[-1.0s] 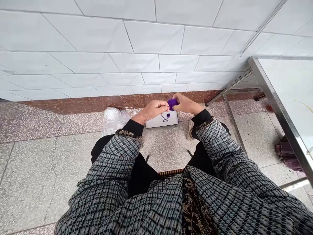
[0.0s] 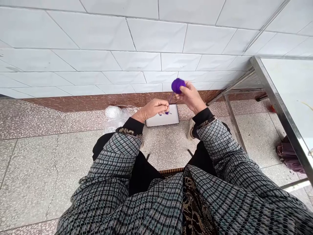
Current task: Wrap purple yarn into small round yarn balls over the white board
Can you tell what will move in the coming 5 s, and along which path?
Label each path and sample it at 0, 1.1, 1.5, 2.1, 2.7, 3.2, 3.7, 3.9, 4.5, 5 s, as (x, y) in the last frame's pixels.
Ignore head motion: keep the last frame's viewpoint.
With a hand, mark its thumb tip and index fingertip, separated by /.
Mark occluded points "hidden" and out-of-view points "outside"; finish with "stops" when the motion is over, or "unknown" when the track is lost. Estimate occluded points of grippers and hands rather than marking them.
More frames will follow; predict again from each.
large purple yarn ball: (178, 86) (212, 70) (168, 98) (176, 95) (173, 100) (185, 80) (178, 117) (178, 118) (217, 79) (174, 100)
tiny purple yarn ball: (167, 113) (167, 114) (167, 114) (167, 114) (168, 113) (172, 105) (172, 111) (172, 113) (172, 121) (166, 122)
left hand: (167, 109)/(165, 112) (149, 102)/(149, 105) (166, 104)/(170, 90) (169, 109)/(168, 112) (166, 109)/(164, 113) (164, 108)/(161, 112) (166, 108)/(166, 111) (164, 107)/(162, 111) (131, 82)/(123, 93) (167, 105)/(172, 89)
right hand: (175, 86)/(179, 84) (205, 69)/(201, 68) (168, 99)/(169, 94) (173, 99)/(177, 93) (171, 104)/(173, 97) (184, 80)/(182, 78) (180, 119)/(176, 114) (180, 121)/(174, 116) (223, 84)/(202, 73) (177, 96)/(173, 98)

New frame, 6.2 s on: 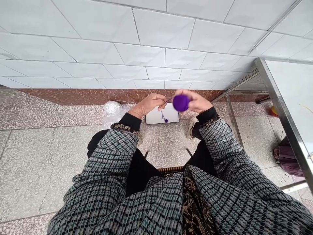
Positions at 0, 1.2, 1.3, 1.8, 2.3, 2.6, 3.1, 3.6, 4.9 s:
large purple yarn ball: (181, 102) (173, 106) (173, 115) (179, 86) (199, 78) (175, 100) (178, 91) (190, 79) (190, 78)
tiny purple yarn ball: (166, 121) (172, 120) (172, 120) (172, 117) (168, 119) (164, 121) (161, 119) (162, 119) (177, 120)
left hand: (163, 104)/(163, 108) (165, 107)/(162, 111) (163, 105)/(161, 109) (168, 109)/(164, 113) (165, 104)/(161, 108) (166, 109)/(164, 113) (167, 109)/(164, 113) (166, 105)/(162, 109) (164, 105)/(161, 109)
right hand: (183, 106)/(174, 96) (173, 111)/(171, 102) (176, 119)/(170, 111) (175, 87)/(179, 83) (185, 87)/(182, 80) (174, 103)/(176, 95) (175, 92)/(178, 86) (180, 84)/(180, 80) (191, 80)/(186, 76)

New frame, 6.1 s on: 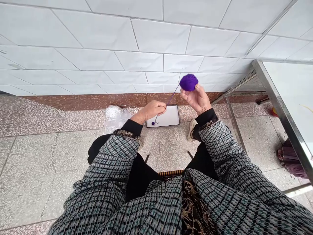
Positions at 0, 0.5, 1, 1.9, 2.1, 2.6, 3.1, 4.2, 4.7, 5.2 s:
large purple yarn ball: (189, 82) (188, 93) (173, 119) (172, 119) (183, 90) (173, 117) (173, 103) (182, 85) (174, 120) (174, 99)
tiny purple yarn ball: (153, 123) (151, 118) hidden hidden (170, 122) (170, 122) (169, 122) hidden hidden (172, 123)
right hand: (184, 88)/(179, 84) (182, 99)/(177, 92) (177, 123)/(170, 114) (176, 123)/(170, 114) (185, 92)/(178, 88) (175, 121)/(170, 113) (173, 106)/(175, 98) (183, 86)/(179, 79) (177, 124)/(170, 120) (172, 101)/(175, 95)

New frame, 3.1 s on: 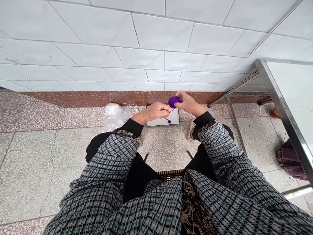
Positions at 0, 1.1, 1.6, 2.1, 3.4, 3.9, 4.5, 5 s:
large purple yarn ball: (174, 102) (184, 84) (174, 120) (175, 98) (173, 105) (174, 97) (183, 86) (173, 117)
tiny purple yarn ball: (169, 121) hidden hidden (173, 122) (176, 121) (171, 123) stops
right hand: (173, 106)/(176, 97) (184, 84)/(180, 78) (178, 124)/(170, 119) (173, 100)/(176, 94) (171, 110)/(173, 102) (172, 99)/(178, 94) (187, 84)/(180, 78) (177, 122)/(169, 112)

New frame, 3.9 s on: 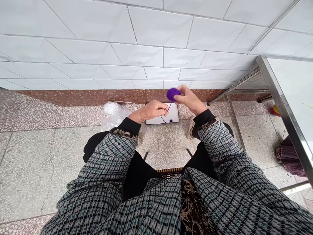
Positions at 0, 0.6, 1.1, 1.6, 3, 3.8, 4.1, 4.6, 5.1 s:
large purple yarn ball: (173, 95) (182, 84) (172, 115) (174, 96) (187, 80) (173, 112) (187, 78) (176, 102) (171, 114)
tiny purple yarn ball: (171, 121) (171, 121) (173, 121) (174, 121) (174, 121) (172, 122) (167, 120) (162, 122) (159, 119)
left hand: (165, 113)/(163, 117) (164, 110)/(162, 114) (162, 109)/(162, 113) (166, 114)/(164, 118) (168, 108)/(169, 112) (168, 105)/(162, 110) (170, 106)/(164, 111) (166, 103)/(160, 108) (166, 105)/(163, 110)
right hand: (171, 97)/(177, 91) (186, 82)/(179, 75) (176, 121)/(168, 110) (171, 100)/(176, 92) (186, 80)/(181, 76) (173, 117)/(169, 108) (186, 77)/(183, 77) (178, 104)/(172, 96) (173, 118)/(167, 110)

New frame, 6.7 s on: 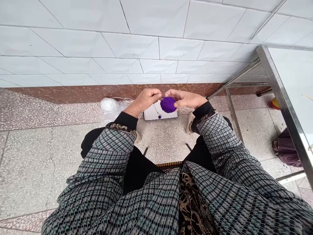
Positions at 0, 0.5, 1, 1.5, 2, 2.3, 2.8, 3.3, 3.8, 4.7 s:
large purple yarn ball: (169, 104) (171, 89) (180, 74) (176, 92) (170, 107) (176, 79) (178, 79) (167, 80) stops
tiny purple yarn ball: (159, 117) (160, 115) (168, 109) (167, 111) (159, 117) (161, 113) (165, 112) (169, 123) (168, 121) (165, 117)
left hand: (163, 95)/(157, 101) (169, 107)/(167, 111) (167, 106)/(165, 111) (164, 99)/(159, 104) (164, 99)/(159, 104) (169, 107)/(163, 111) (164, 100)/(161, 104) (163, 92)/(157, 96) unknown
right hand: (172, 109)/(165, 99) (171, 93)/(173, 85) (180, 73)/(182, 74) (178, 95)/(172, 88) (172, 112)/(167, 102) (170, 83)/(174, 78) (176, 82)/(174, 80) (166, 83)/(166, 76) (168, 81)/(166, 72) (169, 78)/(168, 74)

